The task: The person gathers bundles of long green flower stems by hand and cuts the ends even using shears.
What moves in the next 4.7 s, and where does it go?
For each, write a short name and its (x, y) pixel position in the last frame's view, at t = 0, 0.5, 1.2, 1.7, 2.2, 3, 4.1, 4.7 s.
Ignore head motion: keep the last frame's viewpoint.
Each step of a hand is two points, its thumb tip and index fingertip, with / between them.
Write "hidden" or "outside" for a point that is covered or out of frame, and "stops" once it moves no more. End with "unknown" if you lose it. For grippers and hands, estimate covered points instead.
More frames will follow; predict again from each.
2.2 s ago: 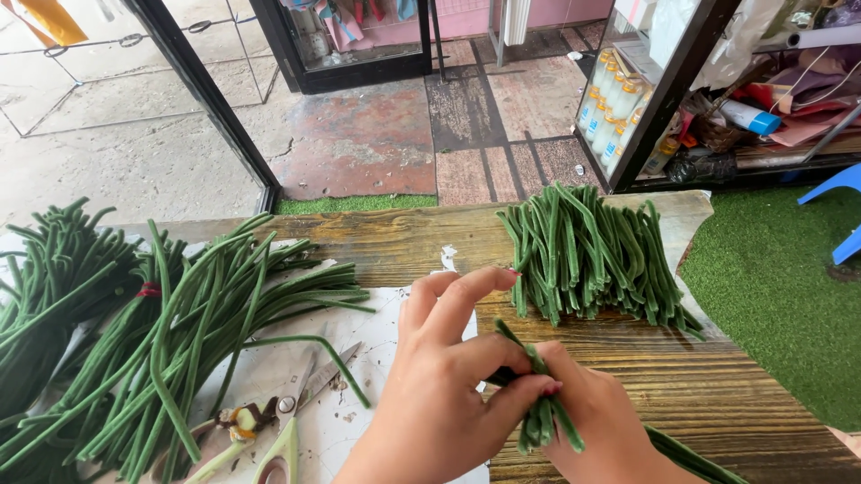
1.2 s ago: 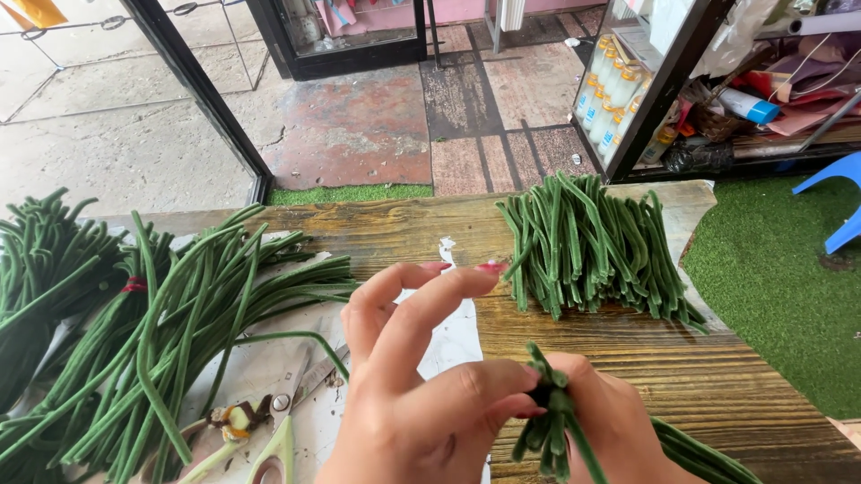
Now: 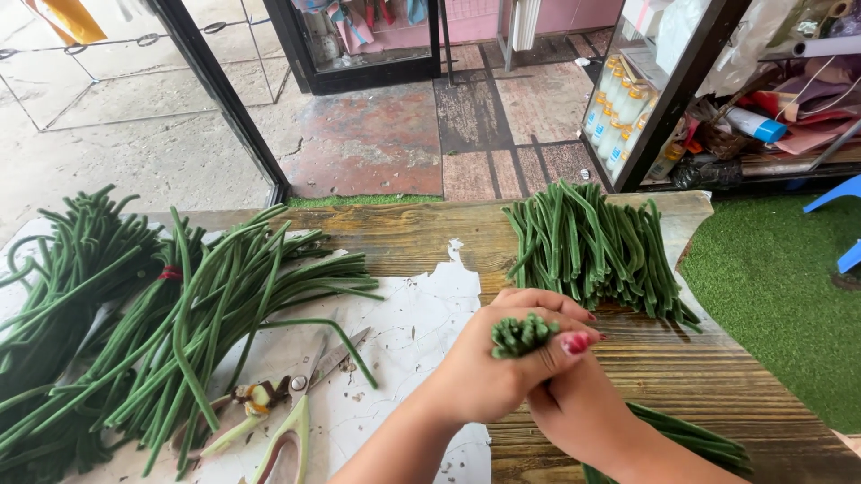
bundle of green stems: (558, 383) (558, 363) (592, 372) (608, 384) (617, 377) (506, 214) (464, 308) (475, 273)
shears with pale green handles: (289, 399) (289, 399) (289, 399) (289, 399) (289, 399) (289, 399) (289, 399) (296, 352)
left hand: (580, 343)/(591, 341) (515, 264)/(528, 305) (510, 290)/(508, 283) (491, 310)/(514, 254) (497, 276)/(498, 265) (457, 248)/(488, 239) (466, 325)/(463, 322) (334, 290)/(341, 285)
right hand: (520, 362)/(504, 340) (518, 330)/(499, 261) (519, 297)/(523, 330) (500, 317)/(523, 364) (515, 294)/(535, 341) (507, 228)/(485, 239) (428, 347)/(445, 358) (428, 317)/(463, 342)

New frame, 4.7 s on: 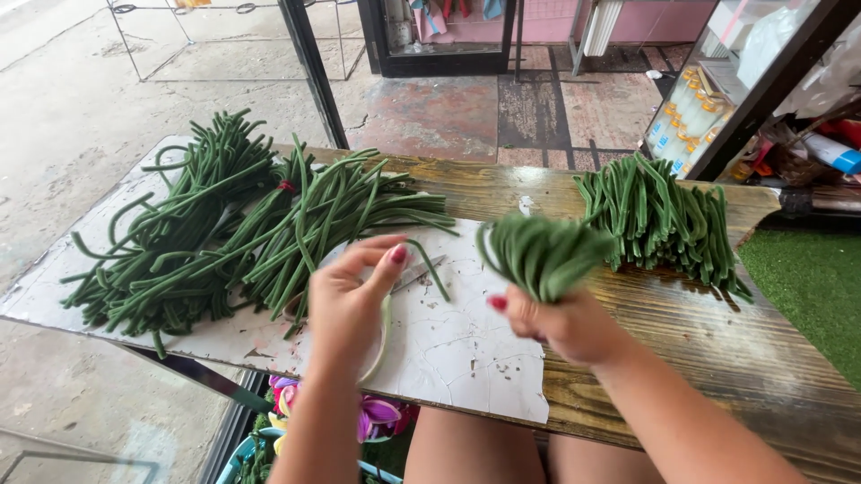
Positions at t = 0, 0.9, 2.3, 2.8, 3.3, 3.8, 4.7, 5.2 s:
bundle of green stems: (541, 262) (463, 240) (469, 271) (466, 301) (470, 310) (453, 296) (463, 269) (469, 296)
shears with pale green handles: (383, 298) (324, 348) (465, 339) (459, 392) (457, 398) (444, 348) (441, 301) (425, 329)
left hand: (402, 258)/(408, 255) (290, 383)/(305, 316) (468, 452)/(504, 333) (457, 433)/(489, 366) (472, 389)/(496, 359) (446, 463)/(482, 338) (445, 382)/(487, 302) (444, 416)/(493, 334)
right hand: (488, 297)/(518, 326) (439, 268)/(435, 273) (476, 254)/(482, 267) (483, 259)/(483, 276) (480, 267)/(478, 283) (454, 287)/(473, 295) (477, 257)/(489, 280) (471, 266)/(493, 275)

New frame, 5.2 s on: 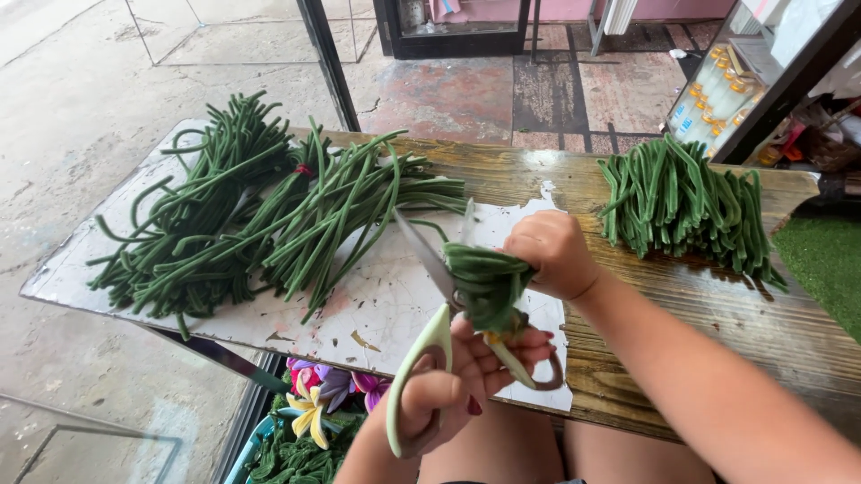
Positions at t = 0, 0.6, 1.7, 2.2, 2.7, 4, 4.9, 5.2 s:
bundle of green stems: (491, 280) (509, 280) (543, 306) (539, 305) (543, 329) (509, 130) (503, 93) (499, 84)
shears with pale green handles: (461, 312) (478, 321) (496, 336) (497, 358) (497, 369) (444, 55) (445, 44) (428, 93)
left hand: (468, 401)/(518, 319) (482, 419)/(540, 311) (522, 415)/(522, 346) (554, 446)/(540, 417) (505, 465)/(555, 366) (455, 96)/(434, 22) (448, 106)/(442, 23) (427, 134)/(422, 79)
right hand: (494, 249)/(516, 259) (510, 249)/(536, 250) (529, 266)/(569, 258) (507, 269)/(559, 253) (521, 284)/(562, 269) (520, 166)/(534, 176) (505, 143)/(515, 155) (500, 139)/(522, 155)

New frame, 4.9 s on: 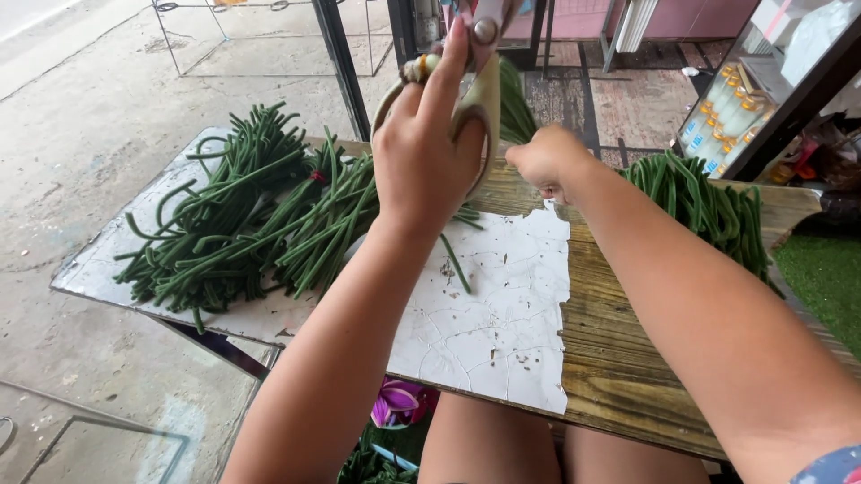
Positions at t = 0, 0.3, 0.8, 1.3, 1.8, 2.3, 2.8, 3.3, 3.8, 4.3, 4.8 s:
bundle of green stems: (518, 114) (514, 105) (571, 121) (588, 184) (606, 184) (617, 185) stops
shears with pale green handles: (464, 67) (450, 111) (447, 206) (452, 261) (439, 267) (420, 279) (409, 267) (417, 267) (435, 271) stops
bundle of long green stems: (339, 218) (339, 218) (339, 218) (339, 218) (339, 218) (339, 218) (354, 179) (331, 114) (327, 120) (423, 139) (638, 191)
left hand: (464, 125)/(462, 49) (444, 150)/(440, 98) (437, 231)/(439, 184) (431, 286)/(427, 245) (418, 313)/(415, 265) (407, 327)/(414, 280) (386, 221)/(362, 194) (340, 140)/(331, 131) (352, 142)/(332, 131) (423, 207)/(412, 189) (587, 316)/(582, 318)
right hand: (518, 160)/(527, 171) (513, 156)/(534, 171) (540, 150)/(549, 167) (549, 203)/(623, 183) (585, 228)/(585, 200) (546, 220)/(538, 205) (414, 298)/(403, 265) (414, 303)/(403, 267) (378, 242)/(372, 213) (431, 150)/(410, 141) (604, 128)/(600, 155)

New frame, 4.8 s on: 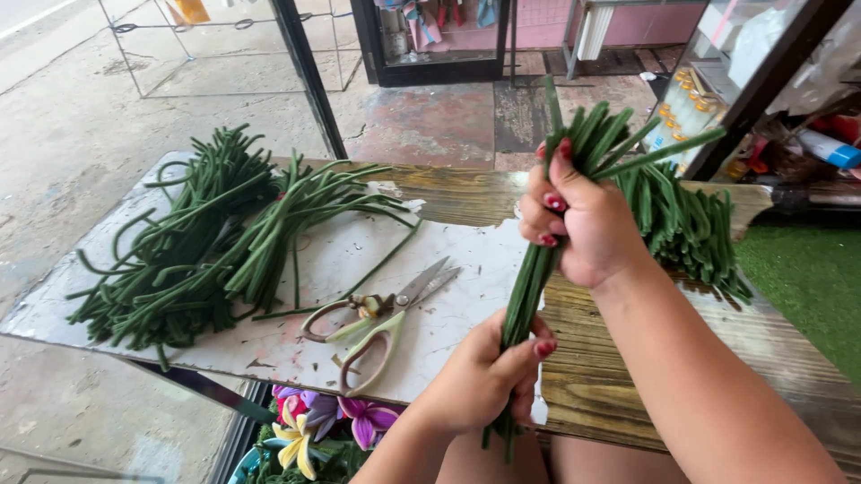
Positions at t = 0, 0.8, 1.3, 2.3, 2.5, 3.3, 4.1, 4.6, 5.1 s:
bundle of long green stems: (545, 249) (588, 338) (575, 340) (550, 322) (548, 320) (543, 329) (538, 339) (532, 340) (543, 322)
left hand: (545, 340)/(542, 341) (494, 261)/(484, 226) (93, 334)/(88, 328) (494, 293)/(490, 279) (482, 292)/(482, 287) (476, 301)/(478, 299) (485, 313)/(484, 286) (472, 308)/(486, 307) (474, 305)/(489, 312)
right hand: (546, 156)/(545, 182) (541, 327)/(506, 330) (529, 277)/(511, 296) (504, 309)/(473, 308) (502, 321)/(474, 356) (504, 329)/(474, 356) (503, 347)/(488, 387) (507, 345)/(499, 410) (511, 314)/(477, 359)

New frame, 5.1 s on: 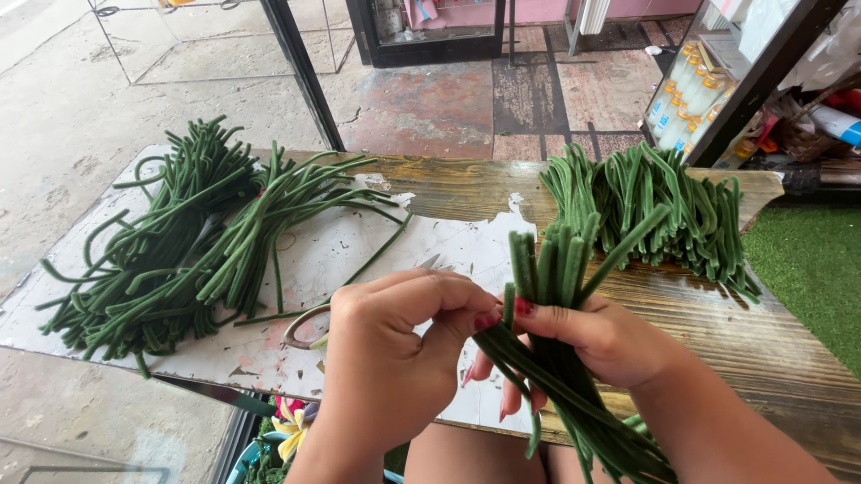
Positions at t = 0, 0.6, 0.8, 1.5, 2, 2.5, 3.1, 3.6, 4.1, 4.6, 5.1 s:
bundle of long green stems: (554, 352) (544, 364) (540, 368) (542, 373) (540, 373) (539, 392) (528, 381) (533, 363) (538, 310) (548, 337) (558, 365)
left hand: (475, 303)/(491, 312) (476, 318)/(496, 288) (470, 321)/(489, 284) (467, 304)/(486, 303) (494, 306)/(513, 261) (495, 335)/(551, 298) (494, 297)/(491, 233) (403, 253)/(420, 246) (477, 280)/(475, 283) (500, 276)/(463, 207) (508, 347)/(533, 251)
right hand: (515, 309)/(479, 356) (507, 334)/(491, 363) (501, 337)/(490, 368) (510, 343)/(468, 368) (511, 366)/(473, 400) (507, 391)/(475, 423) (475, 360)/(478, 380) (474, 343)/(508, 359) (530, 247)/(489, 270) (500, 305)/(510, 326) (485, 327)/(502, 339)

